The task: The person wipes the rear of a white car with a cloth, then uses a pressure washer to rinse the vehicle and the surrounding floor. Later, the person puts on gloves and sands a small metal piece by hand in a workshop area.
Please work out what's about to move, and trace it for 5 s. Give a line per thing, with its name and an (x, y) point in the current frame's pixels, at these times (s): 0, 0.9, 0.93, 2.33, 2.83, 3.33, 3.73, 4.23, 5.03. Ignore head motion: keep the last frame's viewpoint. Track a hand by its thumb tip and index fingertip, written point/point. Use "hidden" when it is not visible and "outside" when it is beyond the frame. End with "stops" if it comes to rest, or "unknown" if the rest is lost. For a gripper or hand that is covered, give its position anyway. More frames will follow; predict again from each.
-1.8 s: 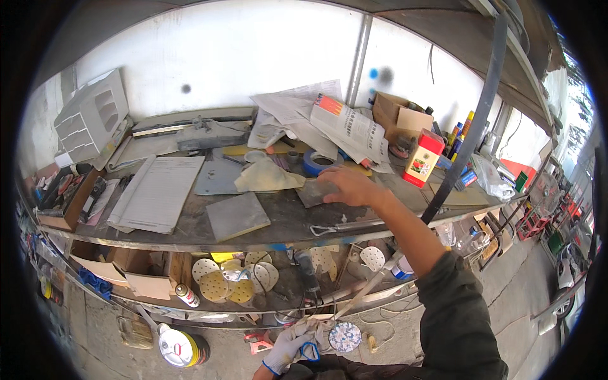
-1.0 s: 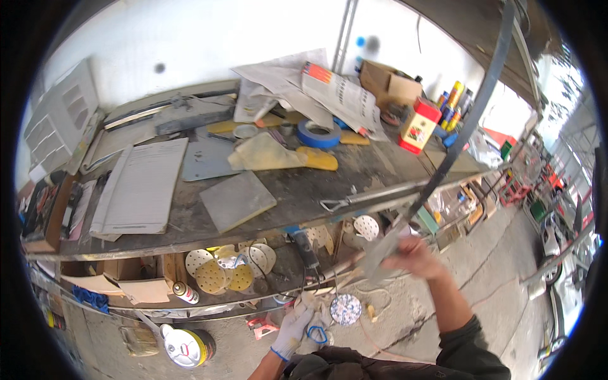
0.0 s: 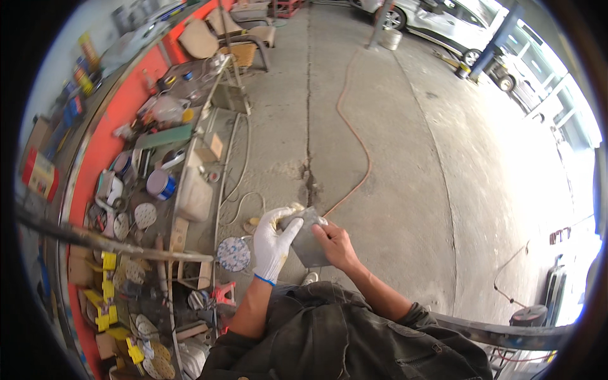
grey metal putty scraper blade: (310, 241) (338, 220) (337, 220) hidden hidden hidden hidden hidden (369, 237)
left hand: (297, 223)/(289, 211) (375, 201)/(372, 206) (376, 201)/(373, 206) (368, 253)/(353, 253) (370, 263)/(355, 260) (377, 264)/(362, 260) (376, 268)/(362, 265) (378, 285)/(360, 283) (377, 204)/(375, 213)
right hand: (314, 228)/(318, 235) (381, 220)/(396, 203) (382, 221)/(395, 207) (360, 262)/(360, 262) (390, 239)/(385, 236) (374, 238)/(373, 231) (374, 234)/(382, 224) (388, 233)/(398, 229) (365, 242)/(365, 238)

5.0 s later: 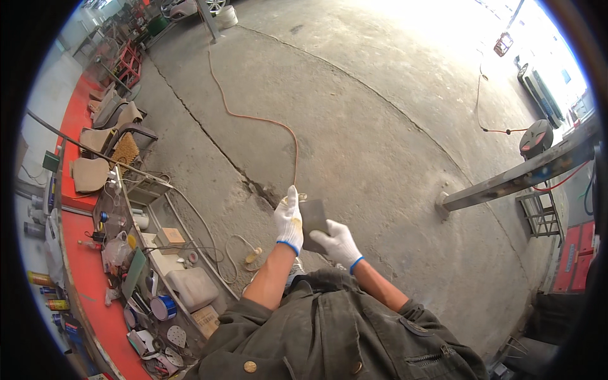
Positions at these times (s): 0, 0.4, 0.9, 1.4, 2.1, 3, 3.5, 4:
grey metal putty scraper blade: (313, 223) (324, 216) (316, 199) (326, 210) (323, 204) (324, 211) (330, 207) (348, 220)
grey metal putty scraper blade: hidden hidden hidden hidden hidden (363, 198) (349, 230) (318, 220)
left hand: (296, 191)/(303, 196) (310, 214)/(308, 208) (306, 208)/(305, 201) (306, 207)/(305, 194) (300, 211)/(304, 207) (301, 215)/(302, 208) (324, 230)/(319, 206) (318, 215)/(319, 204)
right hand: (312, 234)/(311, 226) (329, 216)/(324, 216) (338, 214)/(331, 206) (352, 207)/(346, 204) (349, 210)/(341, 206) (389, 195)/(379, 196) (349, 212)/(354, 207) (358, 204)/(356, 200)

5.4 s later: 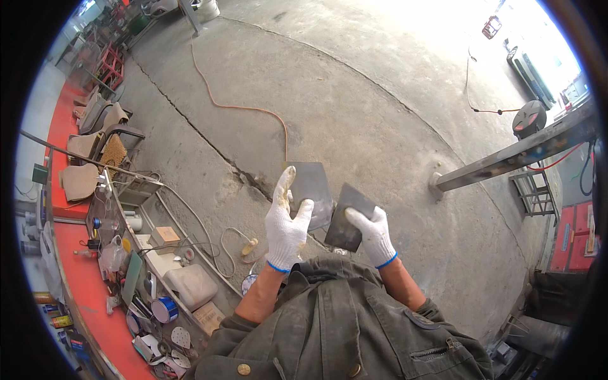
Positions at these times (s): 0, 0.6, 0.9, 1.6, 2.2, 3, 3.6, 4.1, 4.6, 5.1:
grey metal putty scraper blade: (350, 218) (339, 213) (340, 214) (340, 214) (336, 205) (332, 208) (338, 219) (335, 210) (334, 211) (340, 210)
grey metal putty scraper blade: (311, 193) (320, 253) (321, 257) (315, 269) (313, 263) (311, 264) (315, 203) (319, 263) (326, 263) (324, 261)
left hand: (306, 202)/(287, 171) (320, 207)/(318, 194) (318, 206)/(316, 195) (325, 227)/(326, 216) (319, 218)/(316, 200) (318, 223)/(316, 209) (320, 213)/(317, 201) (327, 229)/(328, 220) (326, 238)/(325, 234) (326, 238)/(326, 219)
right hand: (350, 211)/(345, 205) (338, 204)/(339, 195) (339, 203)/(339, 192) (338, 218)/(337, 208) (333, 212)/(331, 200) (330, 207)/(328, 196) (336, 211)/(333, 200) (338, 213)/(335, 203) (335, 222)/(336, 215) (340, 214)/(335, 200)

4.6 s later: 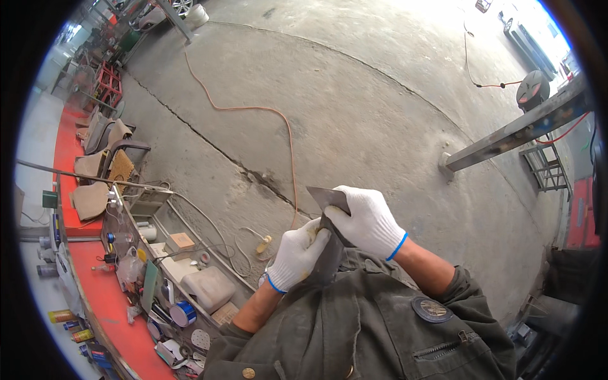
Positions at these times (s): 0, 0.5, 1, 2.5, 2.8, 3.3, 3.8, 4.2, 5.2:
grey metal putty scraper blade: (330, 203) (335, 202) (333, 206) (350, 211) (338, 208) (312, 225) (310, 216) (337, 191) (315, 200)
grey metal putty scraper blade: (327, 256) (324, 255) (327, 256) (318, 236) (311, 231) (321, 200) (322, 194) (294, 187) (297, 213)
left hand: (325, 231)/(325, 227) (324, 231)/(324, 212) (329, 245)/(329, 231) (320, 250)/(321, 230) (313, 261)/(319, 254) (314, 251)/(321, 222) (314, 251)/(325, 223) (306, 203)/(304, 193) (305, 219)/(312, 213)
right hand: (330, 215)/(332, 208) (335, 206)/(330, 192) (333, 212)/(332, 202) (343, 203)/(335, 186) (334, 197)/(332, 187) (318, 224)/(311, 213) (314, 214)/(311, 198) (331, 180)/(333, 166) (313, 206)/(311, 192)

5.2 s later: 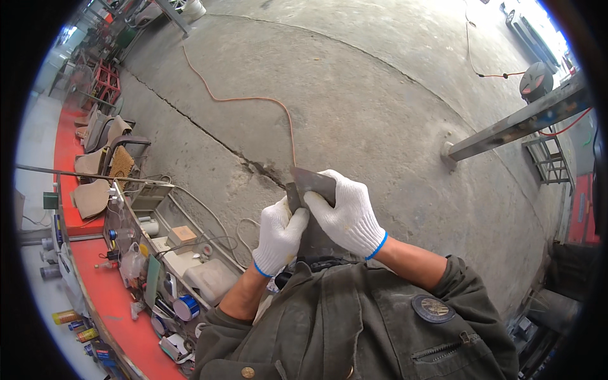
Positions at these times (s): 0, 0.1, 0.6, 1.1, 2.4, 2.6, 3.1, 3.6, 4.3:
grey metal putty scraper blade: (315, 190) (310, 194) (317, 199) (314, 217) (332, 210) (332, 202) (334, 204) (319, 207) (304, 197)
grey metal putty scraper blade: (296, 204) (309, 244) (318, 252) (316, 262) (281, 191) (292, 200) (304, 205) (288, 200) hidden
left hand: (305, 211)/(312, 203) (304, 217)/(313, 212) (315, 235)/(323, 231) (312, 235)/(318, 229) (295, 193)/(283, 171) (307, 201)/(286, 176) (310, 209)/(308, 192) (296, 207)/(290, 191) (294, 216)/(296, 204)
right hand: (313, 196)/(311, 182) (309, 203)/(306, 189) (321, 203)/(319, 193) (321, 221)/(320, 208) (327, 207)/(324, 202) (329, 188)/(328, 182) (328, 190)/(328, 185) (314, 201)/(315, 193) (302, 200)/(300, 187)

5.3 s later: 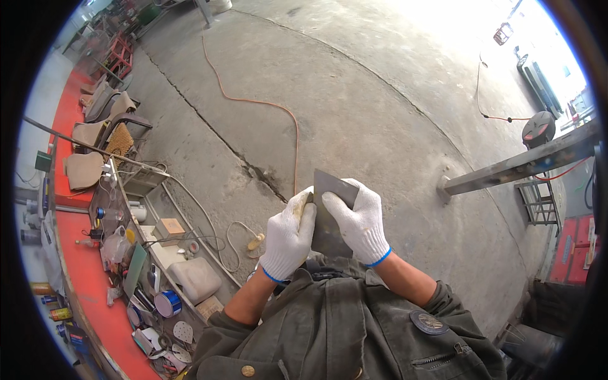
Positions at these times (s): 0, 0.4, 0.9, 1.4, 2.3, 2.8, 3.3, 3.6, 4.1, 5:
grey metal putty scraper blade: (332, 211) (340, 192) (374, 149) (306, 233) outside outside (293, 247) (434, 104) (444, 47) (479, 24)
grey metal putty scraper blade: (309, 201) (340, 187) (367, 175) (326, 283) outside outside (254, 214) (423, 78) (440, 39) (477, 20)
yellow plastic spreader: hidden hidden hidden outside outside hidden (320, 104) (473, 81) (474, 52) hidden
left hand: (313, 206)/(311, 189) (321, 190)/(322, 181) (352, 164)/(345, 152) (252, 232)/(257, 237) outside outside (262, 248)/(263, 235) (414, 83)/(419, 88) (437, 39)/(441, 43) (478, 22)/(478, 22)
right hand: (330, 195)/(329, 188) (340, 184)/(341, 180) (371, 133)/(369, 133) (279, 222)/(276, 219) outside unknown

